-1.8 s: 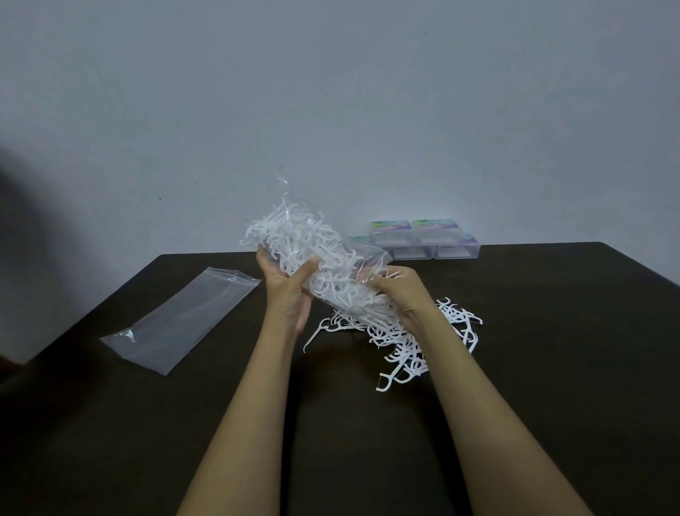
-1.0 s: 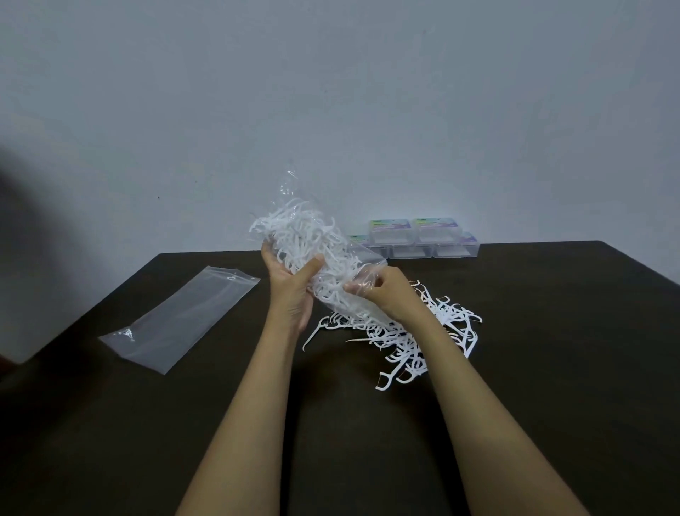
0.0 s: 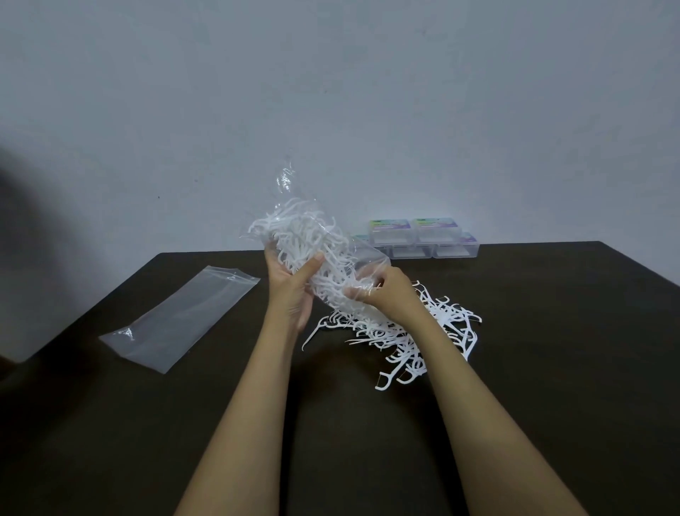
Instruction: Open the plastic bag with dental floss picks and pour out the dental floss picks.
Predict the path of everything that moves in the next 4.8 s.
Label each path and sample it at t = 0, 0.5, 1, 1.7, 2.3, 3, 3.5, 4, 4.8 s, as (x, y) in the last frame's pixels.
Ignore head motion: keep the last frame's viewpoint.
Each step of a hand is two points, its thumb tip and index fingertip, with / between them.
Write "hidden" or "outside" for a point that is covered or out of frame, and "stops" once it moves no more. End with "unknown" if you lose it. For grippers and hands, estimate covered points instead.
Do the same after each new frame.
left hand: (322, 260)/(278, 230) (319, 258)/(273, 230) (328, 258)/(288, 224) (320, 252)/(275, 223) (327, 253)/(286, 221) (314, 250)/(273, 226) (311, 250)/(270, 224) (326, 249)/(288, 221) (312, 250)/(270, 227)
right hand: (337, 290)/(361, 291) (365, 294)/(367, 284) (344, 294)/(358, 288) (373, 284)/(370, 280) (328, 284)/(351, 284) (357, 282)/(368, 280) (364, 288)/(368, 279) (342, 286)/(348, 281) (359, 287)/(361, 281)

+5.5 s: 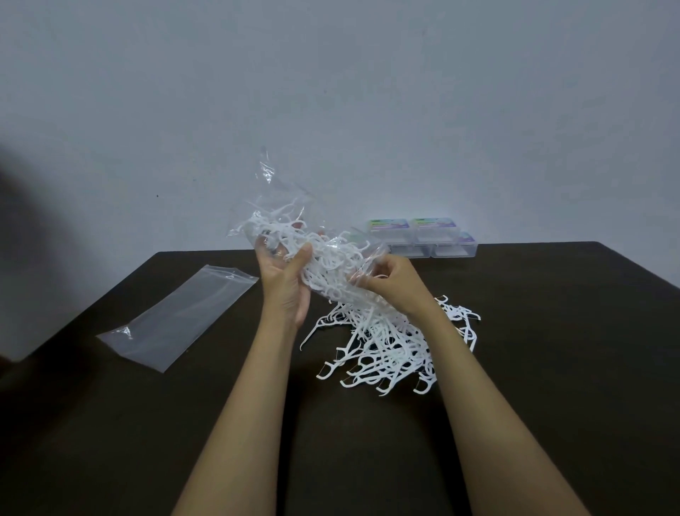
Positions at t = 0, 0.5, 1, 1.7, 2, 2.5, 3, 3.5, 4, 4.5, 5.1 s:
clear plastic zip bag: (310, 245) (307, 244) (308, 245) (304, 240) (304, 241) (301, 241) (306, 244) (301, 240) (303, 239) (301, 236) (298, 234)
right hand: (346, 280)/(362, 285) (360, 284)/(362, 278) (348, 287)/(362, 288) (356, 284)/(363, 271) (351, 285)/(358, 284) (377, 273)/(365, 258) (342, 296)/(359, 294) (367, 275)/(360, 275) (343, 289)/(346, 277) (344, 282)/(335, 262) (352, 285)/(351, 283)

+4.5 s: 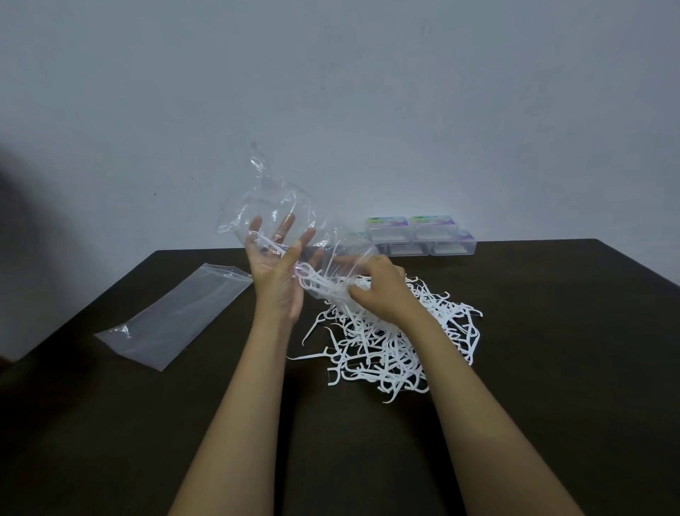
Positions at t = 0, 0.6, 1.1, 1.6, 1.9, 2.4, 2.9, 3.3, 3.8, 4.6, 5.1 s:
clear plastic zip bag: (300, 234) (297, 232) (293, 219) (297, 210) (297, 212) (287, 214) (317, 243) (332, 248) (343, 265) (273, 284) (183, 312)
left hand: (305, 240)/(269, 214) (303, 239)/(267, 214) (304, 230)/(260, 200) (310, 227)/(257, 193) (302, 227)/(262, 197) (289, 225)/(256, 206) (276, 224)/(276, 220) (286, 251)/(260, 220) (294, 295)/(295, 252) (235, 313)/(228, 265) (171, 347)/(120, 319)
right hand: (343, 280)/(333, 260) (350, 282)/(349, 280) (319, 278)/(331, 270) (329, 278)/(345, 237) (331, 282)/(347, 238) (354, 262)/(337, 234) (366, 243)/(370, 222) (382, 255)/(390, 222) (396, 262)/(405, 227) (330, 255)/(322, 214) (225, 285)/(191, 247)

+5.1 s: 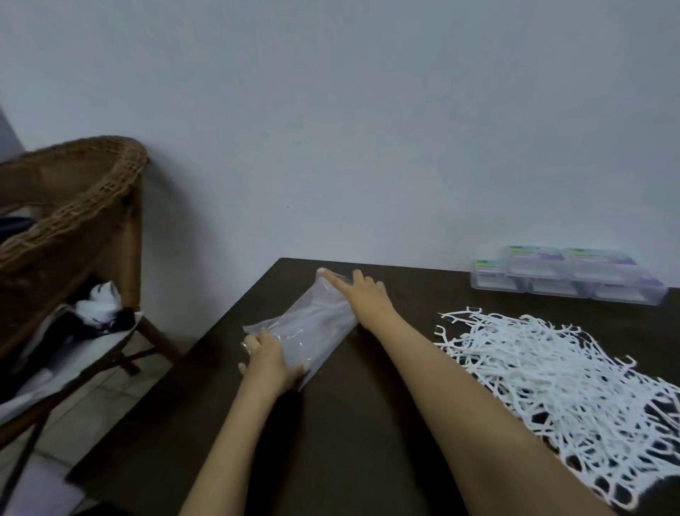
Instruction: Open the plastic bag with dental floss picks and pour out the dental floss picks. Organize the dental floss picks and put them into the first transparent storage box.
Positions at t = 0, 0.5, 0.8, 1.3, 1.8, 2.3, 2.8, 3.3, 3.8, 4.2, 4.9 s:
clear plastic zip bag: (306, 325) (278, 328) (283, 319) (289, 319) stops
pile of white dental floss picks: (558, 383) (558, 383) (558, 383) (537, 376) (488, 366) (402, 354) (386, 358) (392, 359) stops
transparent storage box with labeled lid: (602, 265) (602, 265) (602, 265) (602, 265) (602, 265) (602, 265) (602, 265) (602, 265) (599, 268) (615, 279) (575, 364)
left hand: (304, 364)/(262, 329) (294, 360)/(239, 343) (296, 337)/(238, 307) (679, 455)/(644, 374) (596, 439)/(556, 417) (508, 392)/(471, 331) (497, 385)/(482, 362) (572, 345)/(544, 312) (576, 333)/(543, 301) (577, 334)/(544, 303) (570, 377)/(531, 334)
right hand: (350, 305)/(322, 265) (317, 306)/(315, 291) (332, 288)/(327, 280) (653, 345)/(629, 351) (570, 333)/(553, 333) (459, 312)/(447, 314) (499, 303)/(485, 292) (629, 310)/(628, 289) (618, 297)/(607, 261) (629, 316)/(629, 281) (592, 402)/(585, 359)

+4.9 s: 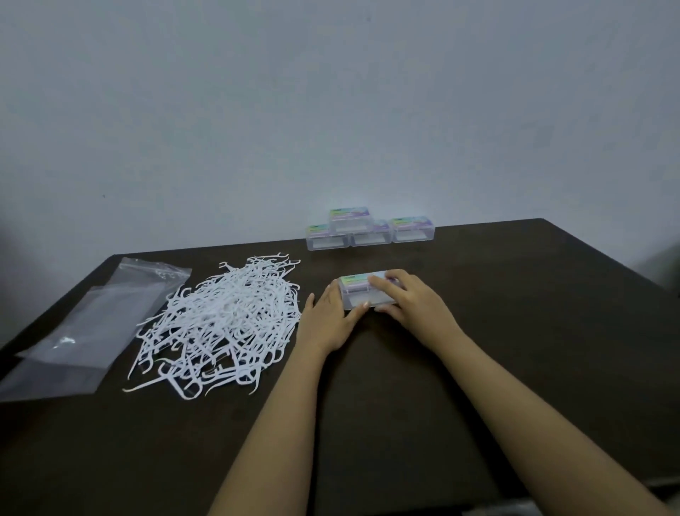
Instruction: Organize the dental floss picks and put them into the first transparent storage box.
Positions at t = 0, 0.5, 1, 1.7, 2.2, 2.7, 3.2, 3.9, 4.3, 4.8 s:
transparent storage box with labeled lid: (369, 289) (365, 299) stops
few white dental floss picks: hidden hidden hidden hidden hidden hidden hidden (238, 305) (241, 285) (320, 259)
few white dental floss picks: hidden hidden hidden hidden hidden hidden hidden (276, 309) (303, 269) (362, 262)
left hand: (366, 300)/(344, 276) (356, 311)/(342, 286) (347, 312)/(345, 288) (352, 314)/(339, 286) (352, 314)/(339, 289) (327, 294)/(313, 261) (249, 328)/(235, 314) (225, 299)/(229, 303) (231, 264)/(237, 265) (306, 236)/(309, 232)
right hand: (383, 314)/(374, 284) (394, 330)/(378, 297) (384, 328)/(362, 306) (382, 292)/(370, 275) (376, 295)/(381, 279) (364, 299)/(370, 281) (297, 316)/(281, 304) (283, 314)/(289, 314) (307, 272)/(303, 273) (365, 262)/(364, 271)

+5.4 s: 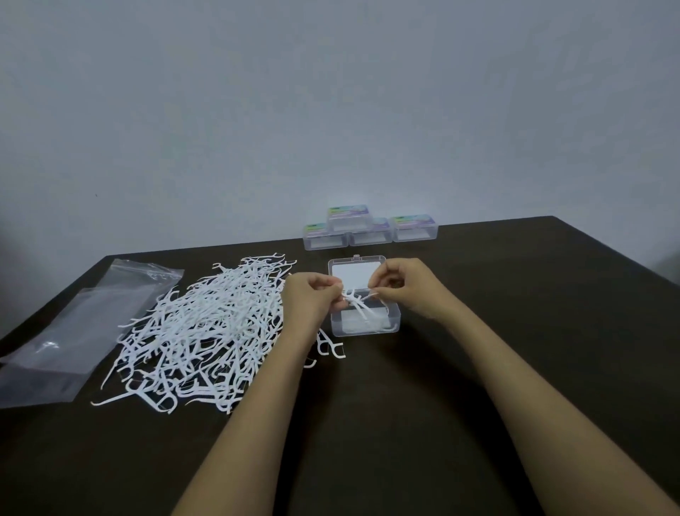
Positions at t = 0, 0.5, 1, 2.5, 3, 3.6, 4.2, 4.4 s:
few white dental floss picks: (356, 301) (353, 310) (349, 308) (346, 277) (334, 262) (338, 265) (360, 315) hidden
few white dental floss picks: (370, 304) (366, 318) (366, 318) (366, 318) (366, 318) (366, 318) (366, 318) hidden
left hand: (339, 287)/(341, 284) (343, 283)/(339, 279) (326, 302)/(334, 306) (331, 275)/(332, 268) (353, 280)/(355, 279) (341, 257)/(348, 247) (330, 285)/(326, 275) (306, 305)/(311, 296)
right hand: (370, 293)/(370, 287) (367, 292)/(365, 290) (360, 309)/(369, 306) (358, 284)/(358, 284) (356, 278)/(354, 278) (374, 303)/(371, 299) (354, 287)/(352, 285) (313, 325)/(321, 313)

